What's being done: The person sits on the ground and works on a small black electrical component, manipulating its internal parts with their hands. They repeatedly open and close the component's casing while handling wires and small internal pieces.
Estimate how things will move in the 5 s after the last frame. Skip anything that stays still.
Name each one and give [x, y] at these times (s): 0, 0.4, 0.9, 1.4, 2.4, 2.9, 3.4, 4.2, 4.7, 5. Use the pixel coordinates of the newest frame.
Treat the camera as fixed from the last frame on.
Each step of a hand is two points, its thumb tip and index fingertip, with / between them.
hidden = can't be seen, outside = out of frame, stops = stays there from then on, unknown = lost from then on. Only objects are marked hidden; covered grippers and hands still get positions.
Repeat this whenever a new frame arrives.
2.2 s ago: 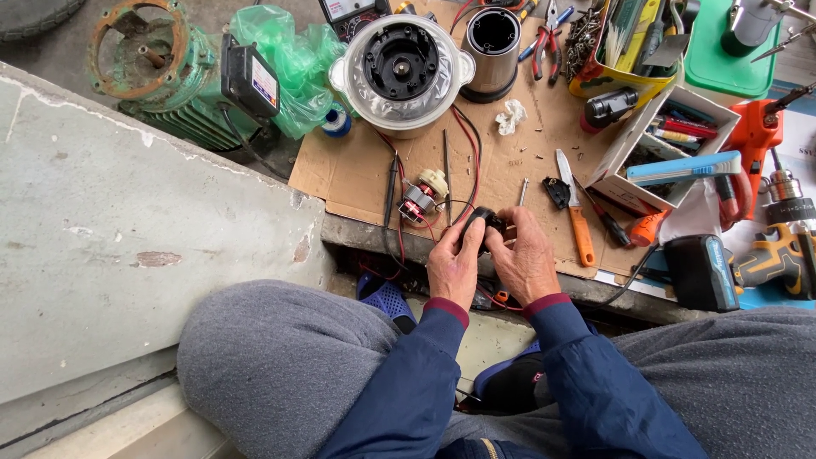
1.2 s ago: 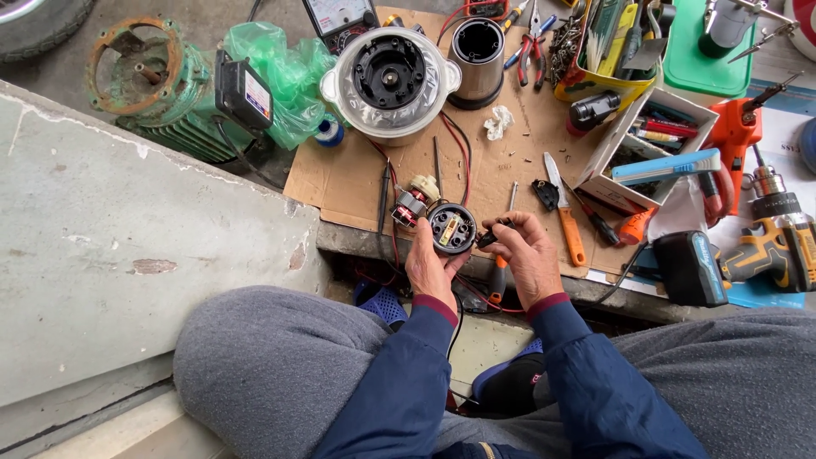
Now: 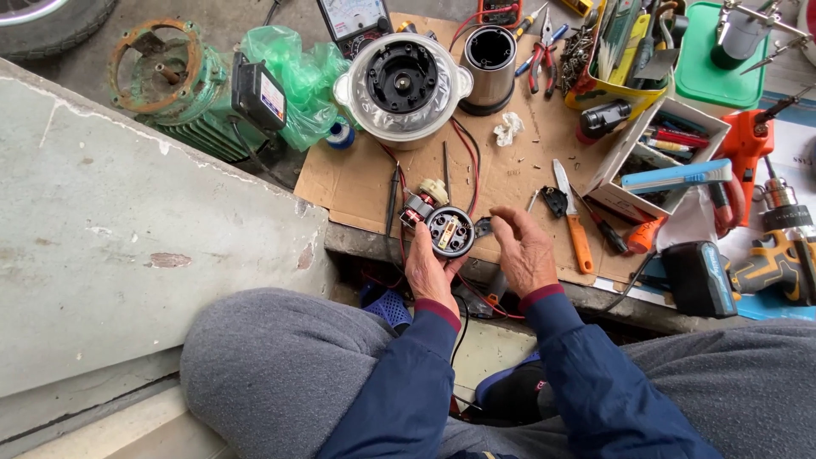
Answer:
right hand: [494, 221]/[491, 208] [473, 228]/[477, 220] [474, 230]/[480, 214] [475, 235]/[468, 221] [483, 224]/[485, 225] [516, 218]/[513, 211] [516, 216]/[518, 206] [498, 209]/[495, 205] [484, 234]/[479, 221] [492, 235]/[490, 224]

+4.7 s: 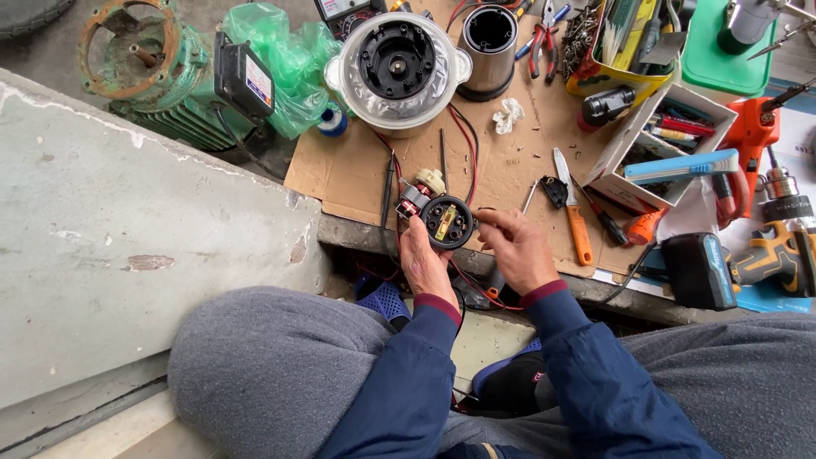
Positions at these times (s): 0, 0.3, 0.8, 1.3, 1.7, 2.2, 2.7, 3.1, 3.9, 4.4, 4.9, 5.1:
left hand: [413, 213]/[424, 219] [413, 214]/[423, 222] [422, 218]/[430, 225] [426, 215]/[435, 224] [426, 216]/[435, 223] [436, 214]/[441, 221] [436, 215]/[441, 222] [415, 217]/[425, 225] [407, 216]/[415, 223] stops
right hand: [483, 227]/[478, 213] [491, 228]/[489, 216] [488, 219]/[488, 209] [484, 218]/[485, 213] [483, 219]/[484, 209] [480, 224]/[480, 215] [477, 226]/[478, 221] [524, 202]/[516, 192] [481, 236]/[484, 205] [473, 230]/[474, 221] [471, 221]/[472, 219] [477, 215]/[477, 210]

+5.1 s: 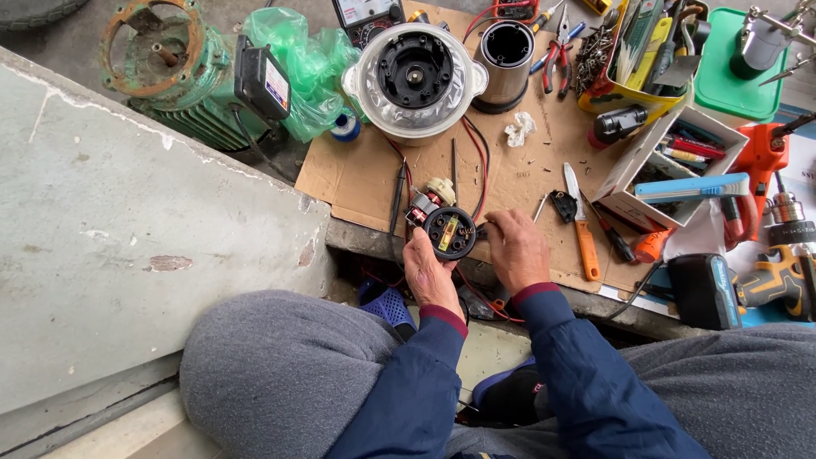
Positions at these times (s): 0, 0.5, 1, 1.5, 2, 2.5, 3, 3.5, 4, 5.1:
round black plastic housing with brass contacts: [449, 233] [462, 237] [468, 238] [469, 238] [462, 239] [462, 237] [470, 238] [481, 245] [486, 249] [487, 248]
small black half-round plastic cover: [481, 232] [481, 232] [481, 232] [481, 232] [511, 227] [538, 222] [530, 273] [534, 280] hidden [536, 275]
left hand: [416, 227]/[426, 234] [433, 228]/[439, 235] [449, 225]/[451, 230] [436, 231]/[442, 238] [430, 229]/[440, 236] [428, 229]/[438, 235] [438, 229]/[446, 233] [450, 239]/[450, 236] [463, 237]/[457, 234] [484, 231]/[476, 235]
right hand: [486, 226]/[486, 221] [469, 219]/[470, 213] [474, 218]/[475, 216] [508, 204]/[496, 193] [489, 237]/[481, 226] [537, 216]/[528, 202] [513, 231]/[501, 238] [506, 233]/[501, 235] [501, 234]/[505, 232] [508, 241]/[507, 232]

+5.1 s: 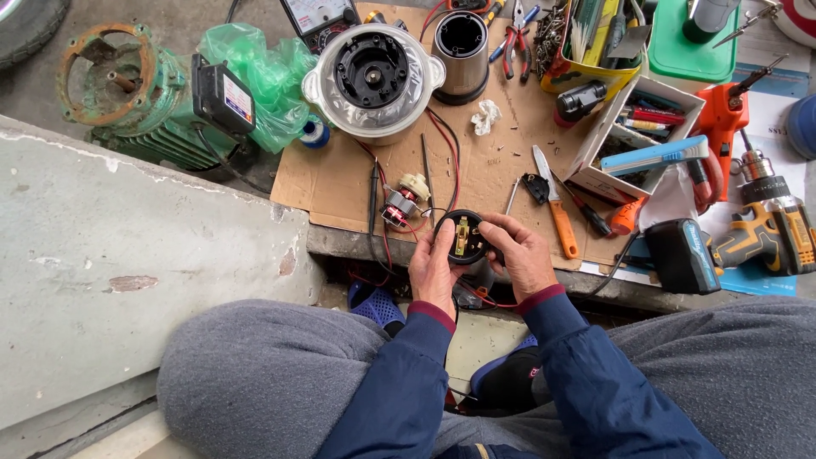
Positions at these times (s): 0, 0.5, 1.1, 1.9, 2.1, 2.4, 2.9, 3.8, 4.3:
round black plastic housing with brass contacts: [462, 236] [460, 233] [447, 226] stops
small black half-round plastic cover: [497, 255] [504, 241] [495, 234] [486, 238] [476, 242] [469, 250] [467, 255] [455, 260] [450, 270]
left hand: [455, 220]/[450, 225] [434, 216]/[443, 223] [420, 217]/[430, 222] [412, 218]/[422, 220] stops
right hand: [480, 227]/[481, 218] [503, 210]/[492, 212] [498, 239]/[495, 211] [505, 226]/[491, 220] [492, 237]/[486, 229] [485, 241]/[478, 229] [468, 256]/[464, 233] [442, 270]/[450, 246] [436, 284]/[449, 260]

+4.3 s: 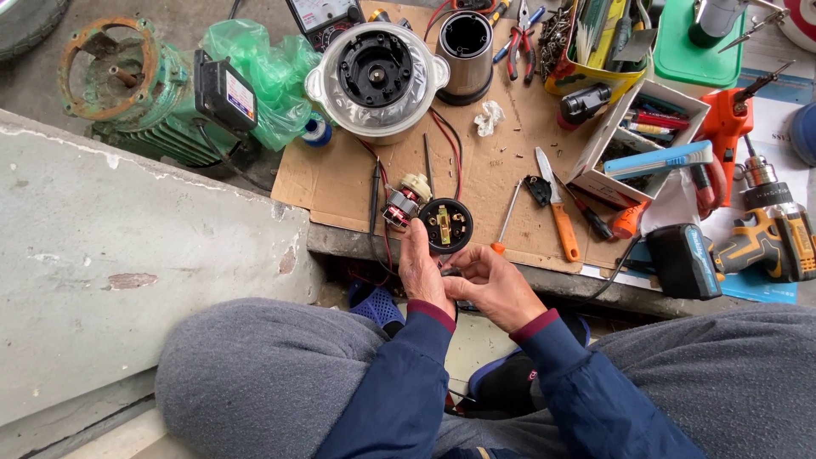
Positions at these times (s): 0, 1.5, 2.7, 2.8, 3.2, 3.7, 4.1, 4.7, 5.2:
round black plastic housing with brass contacts: [445, 226] [447, 224] [464, 234] stops
small black half-round plastic cover: [451, 270] [456, 269] [477, 217] stops
left hand: [416, 217]/[421, 218] [420, 218]/[425, 217] [435, 220]/[440, 226] [435, 220]/[440, 227] [444, 219]/[448, 225] stops
right hand: [437, 284]/[450, 260] [455, 281]/[460, 261] [482, 227]/[482, 206] [479, 227]/[480, 207] [477, 231]/[476, 211] [479, 232]/[479, 213] stops

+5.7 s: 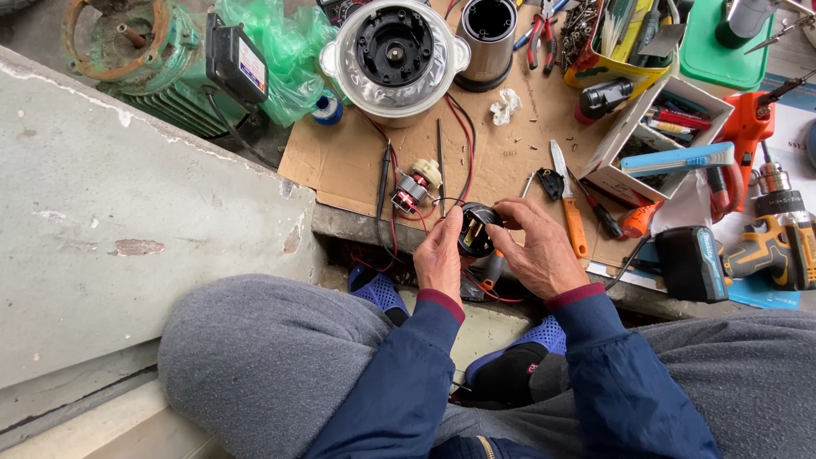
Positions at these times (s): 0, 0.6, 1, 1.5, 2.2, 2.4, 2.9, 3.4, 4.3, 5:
left hand: [460, 209]/[461, 211] [478, 210]/[470, 211] [476, 210]/[469, 211] [484, 210]/[477, 212] [481, 211]/[477, 214] [486, 226]/[480, 217] [501, 236]/[479, 209] [489, 236]/[474, 212] [490, 232]/[471, 208] [484, 230]/[472, 213]
right hand: [488, 226]/[492, 209] [494, 225]/[492, 214] [496, 228]/[492, 219] [498, 234]/[492, 223] [498, 236]/[494, 227] [499, 232]/[497, 224] [492, 228]/[499, 219] [487, 232]/[496, 222] [485, 230]/[493, 216] [486, 230]/[487, 215]

